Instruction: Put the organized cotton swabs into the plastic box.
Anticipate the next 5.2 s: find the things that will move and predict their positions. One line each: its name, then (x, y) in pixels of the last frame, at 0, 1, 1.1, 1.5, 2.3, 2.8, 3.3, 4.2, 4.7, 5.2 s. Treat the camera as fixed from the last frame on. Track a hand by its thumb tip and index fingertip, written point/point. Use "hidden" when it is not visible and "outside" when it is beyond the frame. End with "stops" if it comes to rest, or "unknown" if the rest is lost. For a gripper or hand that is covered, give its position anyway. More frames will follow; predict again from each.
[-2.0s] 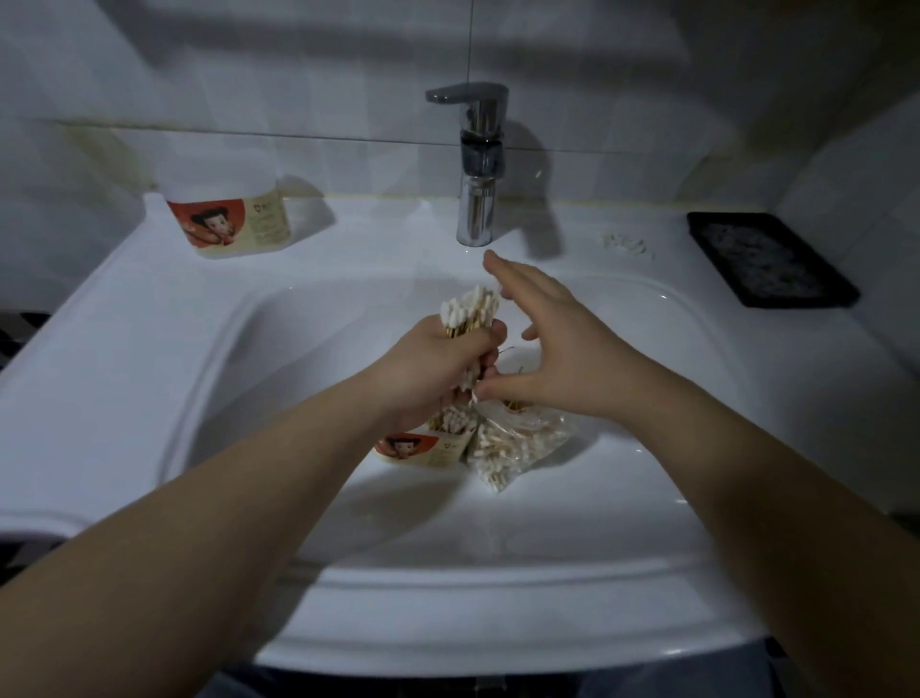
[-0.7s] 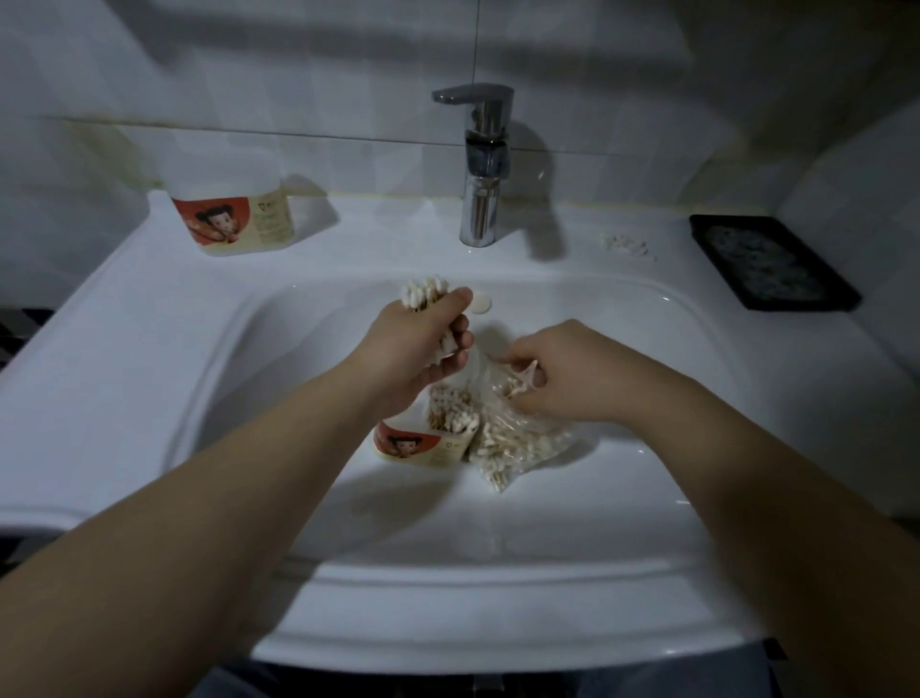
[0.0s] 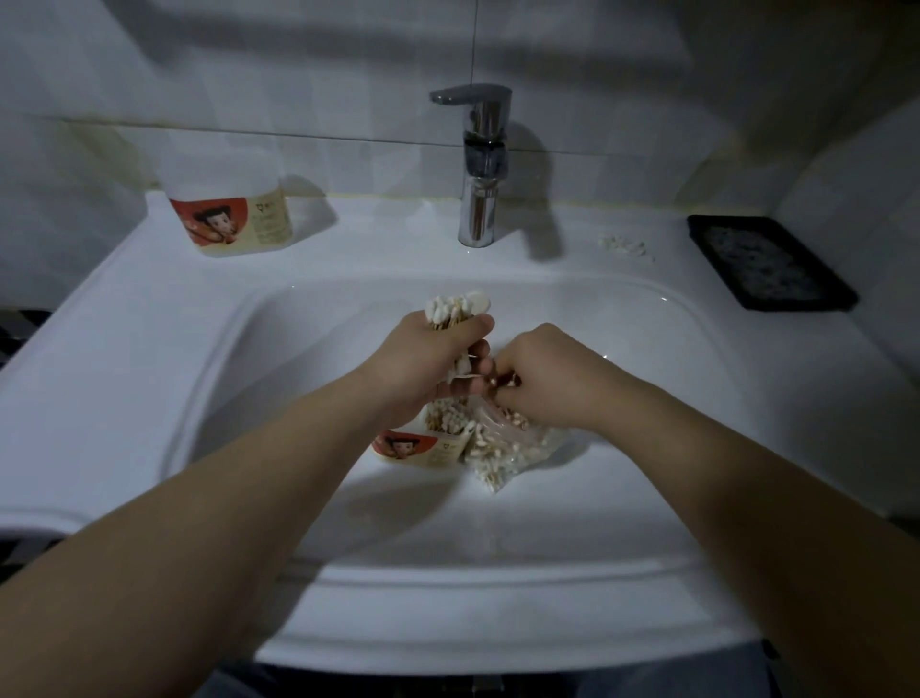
large bundle of cotton swabs: (459, 325) (466, 343) (464, 343) (463, 326) (474, 331) (473, 335) (470, 329) (471, 327) (472, 333) (474, 342)
clear plastic bag of cotton swabs: (510, 438) (533, 408) stops
small bunch of cotton swabs: hidden (536, 331) (535, 336) (544, 313) (532, 311) (556, 296) (522, 327) hidden hidden hidden
left hand: (493, 318)/(486, 332) (498, 347)/(493, 353) (499, 349)/(494, 357) (496, 332)/(487, 342) (508, 344)/(497, 336) (488, 342)/(485, 355) (509, 352)/(505, 339) (505, 334)/(510, 337) (506, 344)/(511, 346) (510, 349)/(521, 348)
right hand: (496, 388)/(495, 399) (527, 336)/(516, 328) (527, 342)/(512, 334) (540, 313)/(531, 302) (539, 300)/(537, 289) (562, 295)/(563, 279) (514, 333)/(509, 320) (512, 298)/(494, 285) (494, 353)/(480, 273) (461, 409)/(462, 280)

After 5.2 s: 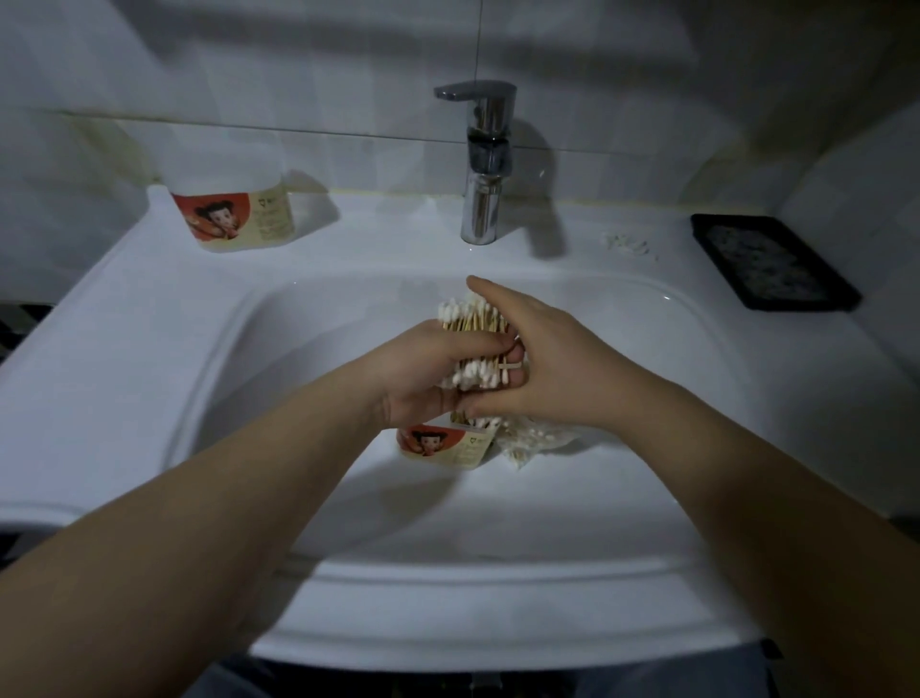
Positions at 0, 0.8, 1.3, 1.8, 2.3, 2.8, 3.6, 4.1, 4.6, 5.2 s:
large bundle of cotton swabs: (477, 340) (477, 337) (449, 328) (465, 340) (462, 349) (468, 355) (472, 359) (473, 358) (471, 350) (466, 326)
clear plastic bag of cotton swabs: (535, 433) (535, 433) (535, 433) (525, 421) (523, 407) (529, 422) (534, 423) (538, 408) stops
small bunch of cotton swabs: hidden hidden hidden hidden (539, 329) (530, 374) (535, 378) (553, 342) (548, 340) (529, 331)
left hand: (513, 347)/(524, 346) (515, 333)/(525, 335) (490, 314)/(482, 324) (504, 337)/(504, 346) (497, 352)/(494, 359) (502, 369)/(498, 369) (502, 372)/(496, 372) (502, 373)/(497, 373) (500, 367)/(496, 360) (514, 338)/(510, 327)
right hand: (464, 406)/(465, 277) (465, 398)/(460, 281) (532, 388)/(523, 381) (520, 385)/(526, 395) (529, 332)/(518, 334) (518, 387)/(505, 378) (521, 401)/(519, 385) (540, 356)/(523, 351) (549, 334)/(535, 327) (533, 328)/(521, 313)

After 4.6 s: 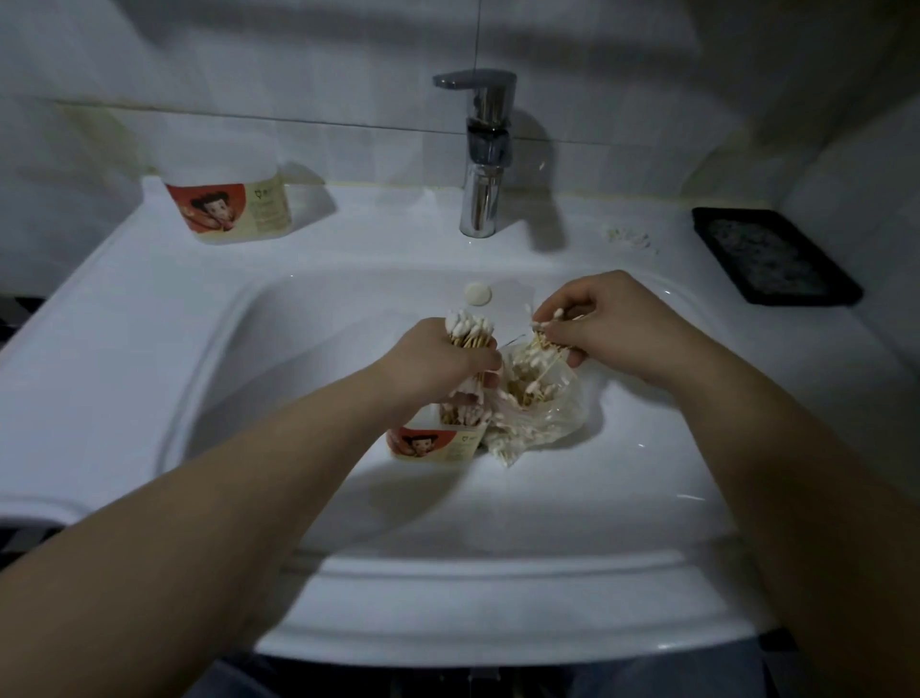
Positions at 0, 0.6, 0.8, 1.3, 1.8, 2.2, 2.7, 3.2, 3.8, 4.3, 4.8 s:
large bundle of cotton swabs: (470, 344) (465, 320) (478, 331) (470, 332) (465, 338) (454, 333) (451, 311) (446, 316) (415, 294) (443, 308) (430, 299)
small bunch of cotton swabs: (548, 334) (529, 325) (531, 332) (537, 323) (555, 311) (550, 313) (517, 320) (507, 343) (531, 337) (509, 346) (527, 324)
left hand: (499, 361)/(495, 354) (513, 332)/(509, 321) (525, 357)/(526, 335) (509, 355)/(511, 343) (490, 358)/(494, 343) (495, 335)/(492, 339) (500, 307)/(500, 297) (482, 298)/(491, 306) (442, 273)/(444, 279) (486, 297)/(479, 305) (466, 287)/(461, 304)
right hand: (548, 328)/(535, 322) (533, 322)/(521, 307) (524, 333)/(510, 314) (546, 322)/(534, 305) (565, 309)/(555, 292) (566, 308)/(558, 291) (531, 320)/(526, 302) (514, 339)/(507, 323) (539, 331)/(530, 318) (516, 336)/(507, 323) (537, 318)/(530, 299)

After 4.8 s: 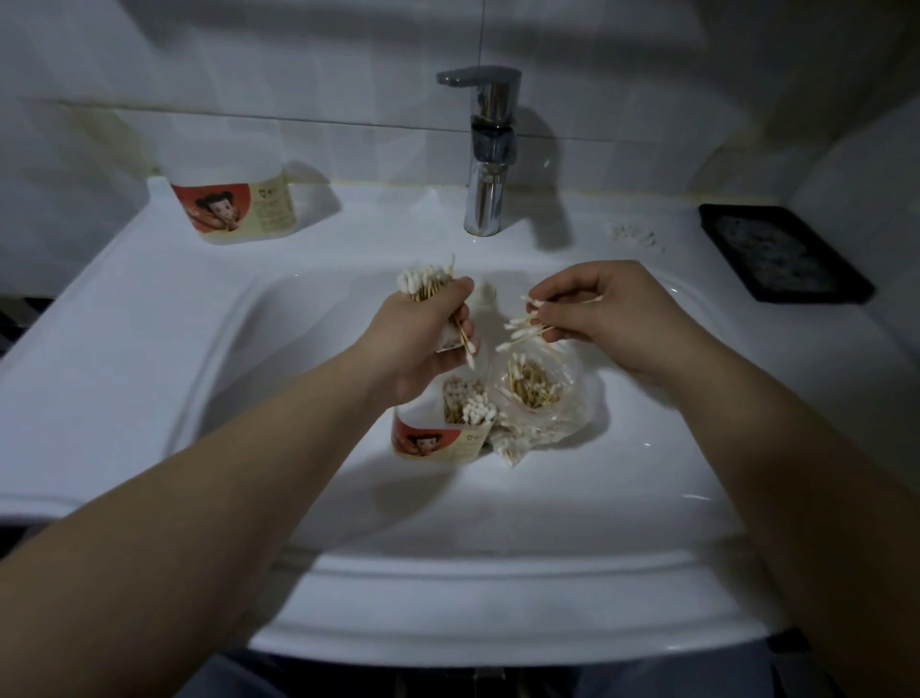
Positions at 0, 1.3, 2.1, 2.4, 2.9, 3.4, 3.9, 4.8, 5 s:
large bundle of cotton swabs: (434, 298) (465, 315) (474, 321) (483, 323) (478, 327) (480, 330) stops
small bunch of cotton swabs: (532, 322) (563, 343) (544, 335) (513, 335) hidden hidden hidden hidden hidden
left hand: (470, 285)/(466, 302) (502, 316)/(500, 313) (517, 322)/(513, 324) (520, 334)/(528, 331) (515, 325)/(526, 329) (519, 330)/(526, 334) (516, 329)/(528, 334) (521, 336)/(539, 337) (519, 339)/(536, 341)
right hand: (542, 316)/(535, 297) (561, 346)/(547, 336) (567, 323)/(546, 317) (523, 304)/(518, 282) (481, 410)/(485, 270) (480, 403)/(481, 273) (489, 385)/(477, 283) (473, 391)/(470, 274) (473, 390)/(462, 263)

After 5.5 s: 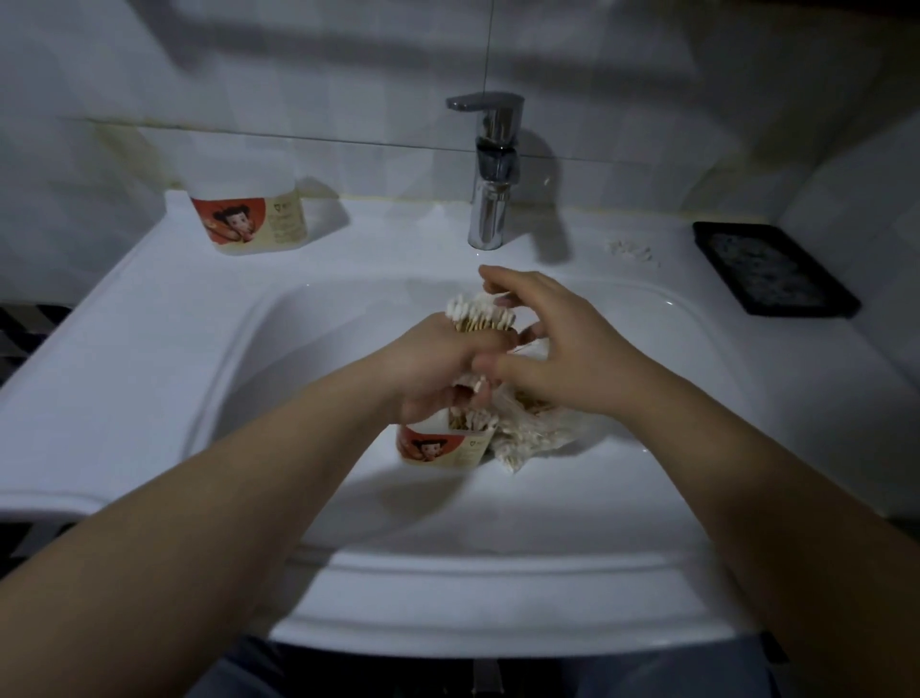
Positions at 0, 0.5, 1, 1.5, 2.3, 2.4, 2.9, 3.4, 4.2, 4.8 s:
large bundle of cotton swabs: (482, 331) (499, 361) (451, 348) (449, 330) (438, 377) (436, 381) (443, 404) (435, 408) (430, 411) (441, 412)
left hand: (510, 351)/(515, 353) (509, 425)/(481, 273) (451, 317)/(480, 324) (375, 268)/(430, 290) (396, 340)/(403, 342) (405, 343)/(401, 337) (410, 360)/(407, 343) (410, 360)/(406, 342) stops
right hand: (472, 363)/(478, 270) (485, 315)/(488, 340) (465, 283)/(465, 322) (470, 267)/(480, 314) (432, 328)/(445, 359) (435, 330)/(447, 362) (443, 351)/(460, 378) (470, 377)/(441, 382) (442, 418)/(444, 416) (458, 370)/(435, 364)

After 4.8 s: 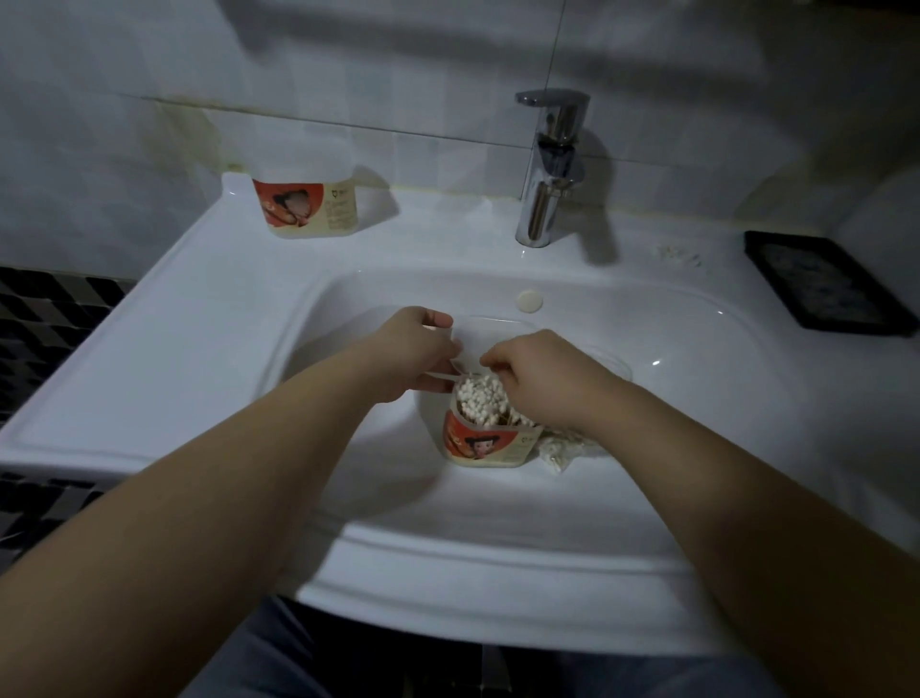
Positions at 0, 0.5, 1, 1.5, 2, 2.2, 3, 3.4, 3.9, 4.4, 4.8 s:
right hand: (504, 365)/(478, 357) (505, 376)/(486, 373) (508, 374)/(485, 367) (499, 360)/(475, 352) (488, 355)/(492, 366) (502, 348)/(500, 342) (507, 378)/(491, 380) (498, 398)/(483, 398) (491, 392)/(501, 407) (489, 415)/(485, 410) (534, 391)/(516, 396)

